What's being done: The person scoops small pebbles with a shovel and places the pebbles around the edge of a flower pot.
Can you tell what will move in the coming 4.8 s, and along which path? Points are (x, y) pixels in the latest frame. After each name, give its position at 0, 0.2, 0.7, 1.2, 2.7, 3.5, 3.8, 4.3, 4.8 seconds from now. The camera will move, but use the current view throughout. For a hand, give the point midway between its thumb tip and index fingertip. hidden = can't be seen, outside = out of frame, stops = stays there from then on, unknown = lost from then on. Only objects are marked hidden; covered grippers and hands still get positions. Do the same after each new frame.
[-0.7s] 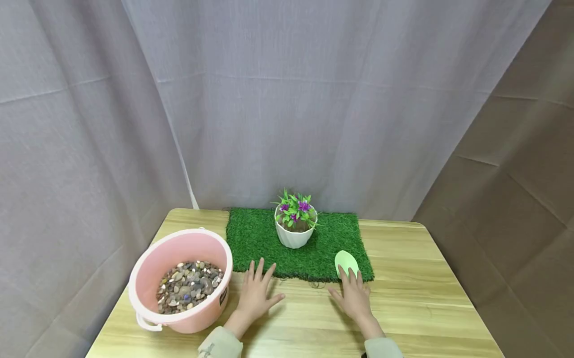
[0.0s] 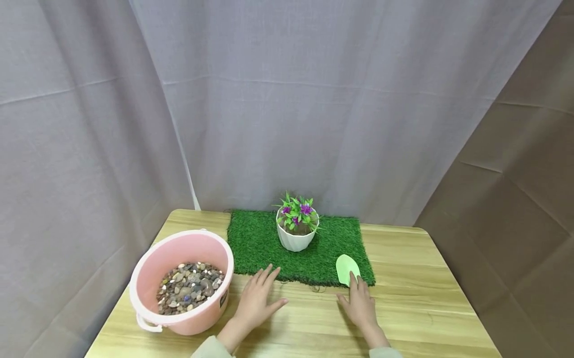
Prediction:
pink bucket of pebbles: (182, 281) (182, 281) (182, 281) (182, 281) (183, 280) (184, 280) (187, 282) (198, 282) (213, 284)
left hand: (293, 282) (294, 284) (290, 283) (238, 265) (163, 258) (161, 260) (163, 262) (174, 262) (188, 262)
right hand: (354, 281) (354, 282) (358, 290) (363, 294) (365, 297) (362, 297) (363, 296) (365, 296) (371, 292)

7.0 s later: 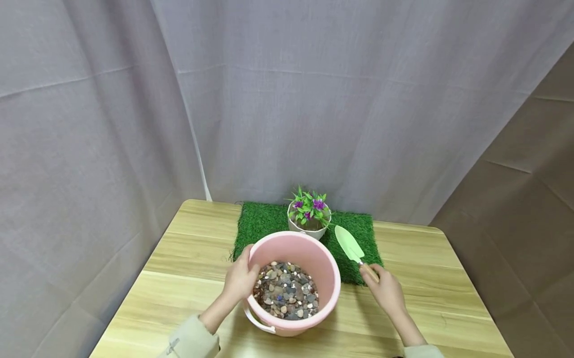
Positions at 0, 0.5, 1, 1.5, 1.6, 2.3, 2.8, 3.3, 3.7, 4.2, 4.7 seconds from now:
pink bucket of pebbles: (292, 283) (306, 284) stops
light green shovel with wooden handle: (354, 253) (355, 248) (350, 253) (343, 260) (339, 260) (326, 264) (317, 272) (312, 276) (313, 274) (306, 272) (295, 282)
left hand: (265, 253) (279, 252) (282, 250) (274, 258) (274, 258) (276, 254) stops
right hand: (372, 266) (373, 262) (371, 266) (366, 270) (363, 273) (355, 271) (346, 271) (342, 273) (342, 273) (334, 272) (324, 279)

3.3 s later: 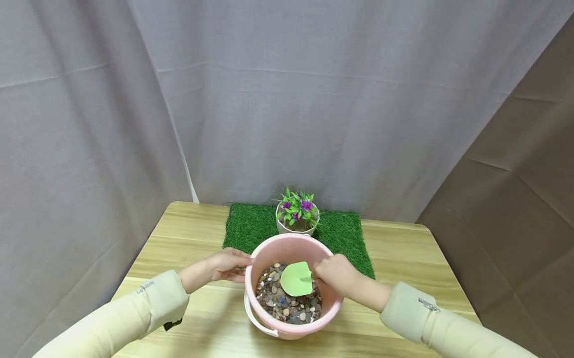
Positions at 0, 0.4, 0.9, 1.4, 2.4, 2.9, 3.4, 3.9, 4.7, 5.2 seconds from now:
light green shovel with wooden handle: (300, 277) (301, 276) (294, 274) (283, 284) (286, 282) (287, 280) (294, 274) (305, 266) (326, 251) (337, 241)
small scoop of pebbles: hidden hidden hidden hidden (262, 290) (262, 285) (267, 279) (277, 269) (299, 250) (311, 238)
right hand: (329, 274) (330, 274) (322, 273) (312, 281) (311, 282) (317, 279) (320, 272) (331, 264) (353, 255) (364, 245)

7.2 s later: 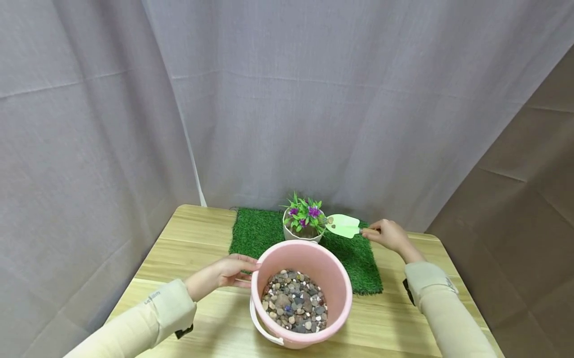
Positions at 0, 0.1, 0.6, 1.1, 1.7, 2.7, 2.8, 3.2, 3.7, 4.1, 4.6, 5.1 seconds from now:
light green shovel with wooden handle: (351, 228) (348, 226) (344, 223) (343, 218) (353, 216) (339, 230) (337, 233) (327, 249) (314, 268) (312, 271) (310, 275) (299, 279)
right hand: (372, 234) (369, 233) (370, 230) (370, 223) (378, 221) (368, 235) (367, 239) (357, 254) (348, 269) (344, 272) (338, 273) (327, 278)

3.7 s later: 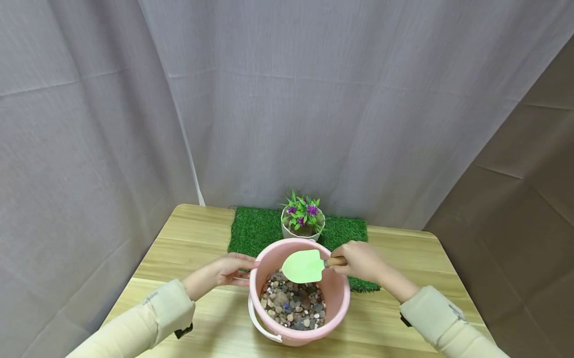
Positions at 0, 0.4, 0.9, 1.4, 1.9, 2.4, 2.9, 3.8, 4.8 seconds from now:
light green shovel with wooden handle: (312, 266) (310, 269) (309, 273) (297, 277) (289, 283) (291, 278) (296, 275) (313, 258) (343, 239)
small scoop of pebbles: hidden hidden hidden hidden (267, 290) (266, 284) (271, 283) (287, 262) (320, 238)
right hand: (346, 266) (342, 269) (336, 270) (325, 275) (318, 280) (317, 277) (323, 274) (340, 257) (368, 243)

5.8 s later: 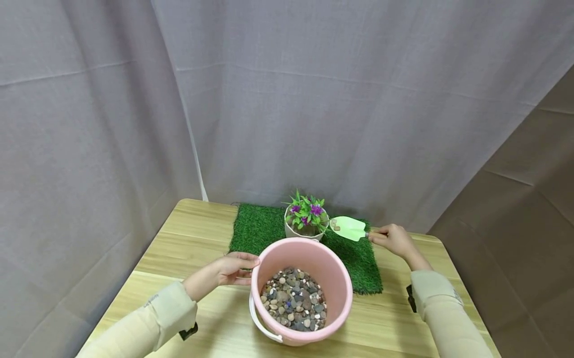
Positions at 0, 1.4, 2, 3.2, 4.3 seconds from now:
light green shovel with wooden handle: (357, 231) (352, 215) (351, 213) (321, 253) (305, 288)
right hand: (378, 235) (379, 223) (377, 219) (348, 256) (334, 285)

